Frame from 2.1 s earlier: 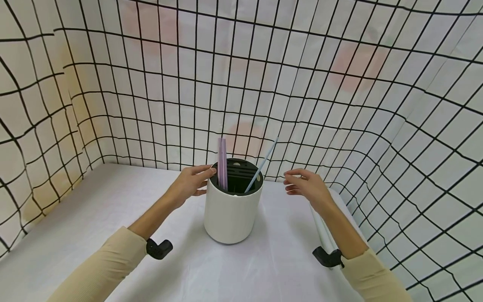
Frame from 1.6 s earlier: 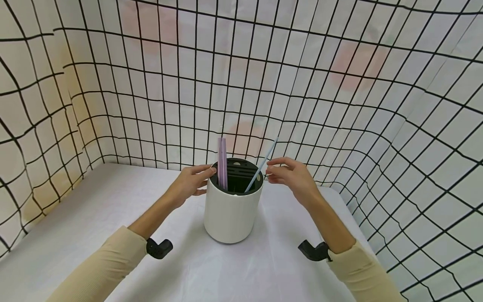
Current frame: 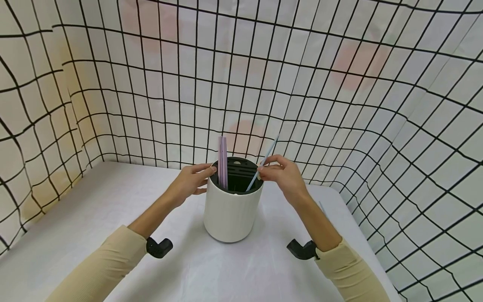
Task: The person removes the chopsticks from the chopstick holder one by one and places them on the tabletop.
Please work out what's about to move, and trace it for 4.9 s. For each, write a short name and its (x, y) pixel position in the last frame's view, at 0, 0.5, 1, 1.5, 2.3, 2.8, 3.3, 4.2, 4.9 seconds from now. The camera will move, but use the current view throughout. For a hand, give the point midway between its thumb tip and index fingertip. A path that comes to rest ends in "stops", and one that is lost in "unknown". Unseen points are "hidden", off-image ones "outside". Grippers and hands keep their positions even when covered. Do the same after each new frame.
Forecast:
light blue chopstick: (262, 164) (268, 163) (279, 156) (303, 148) (310, 174) (313, 199) (316, 220) (316, 229) (315, 230)
right hand: (263, 166) (274, 158) (289, 148) (311, 142) (317, 164) (316, 185) (316, 203) (316, 217) (314, 218)

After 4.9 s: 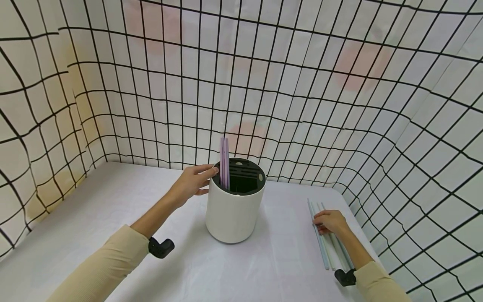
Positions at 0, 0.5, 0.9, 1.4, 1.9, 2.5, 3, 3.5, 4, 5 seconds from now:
purple chopstick: (227, 164) (227, 164) (227, 164) (227, 164) (227, 164) (227, 164) (228, 164) (232, 163) (250, 156) (289, 160)
right hand: (316, 219) (319, 218) (313, 206) (290, 179) (256, 167) (233, 167) (231, 170) (235, 166) (255, 151) (300, 144)

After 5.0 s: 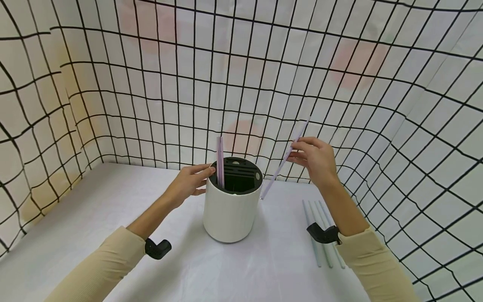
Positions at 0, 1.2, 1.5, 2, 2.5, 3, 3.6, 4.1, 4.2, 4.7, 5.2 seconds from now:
purple chopstick: (285, 159) (305, 221) (306, 228) (305, 230) (306, 231) (306, 232) (300, 208) stops
right hand: (296, 142) (306, 202) (306, 211) (306, 214) (306, 215) (307, 215) (297, 192) (268, 169) (262, 167) (233, 168) (227, 169)

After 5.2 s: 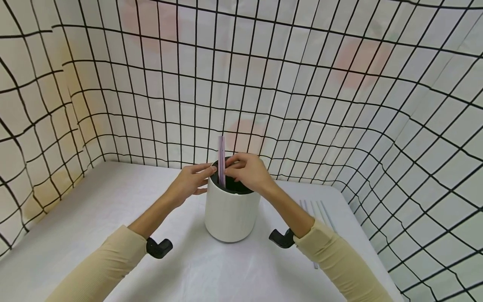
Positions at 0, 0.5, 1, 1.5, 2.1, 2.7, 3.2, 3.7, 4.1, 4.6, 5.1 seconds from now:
pink chopstick: (223, 163) (224, 163) (233, 157) (251, 157) (277, 148) (297, 172) (301, 204) (304, 225) (304, 230) stops
right hand: (228, 168) (227, 169) (235, 164) (257, 151) (290, 134) (307, 159) (306, 186) (304, 202) (303, 211) stops

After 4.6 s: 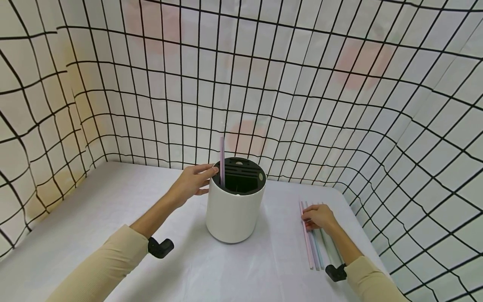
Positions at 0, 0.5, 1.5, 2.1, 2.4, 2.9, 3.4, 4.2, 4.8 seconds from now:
purple chopstick: (223, 163) (223, 163) (223, 163) (223, 163) (223, 163) (223, 163) (224, 162) (240, 155) (261, 151)
right hand: (305, 214) (305, 215) (293, 181) (248, 165) (232, 166) (226, 169) (226, 170) (243, 155) (270, 141)

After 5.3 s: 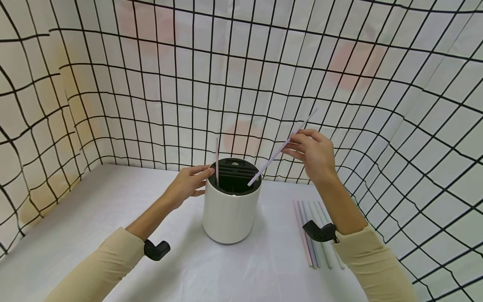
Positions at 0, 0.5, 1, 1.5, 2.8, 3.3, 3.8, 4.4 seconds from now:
purple chopstick: (282, 148) (294, 168) (297, 197) (296, 221) (297, 231) stops
right hand: (294, 134) (304, 155) (303, 182) (298, 203) (297, 215) (300, 211) (288, 188) (250, 168)

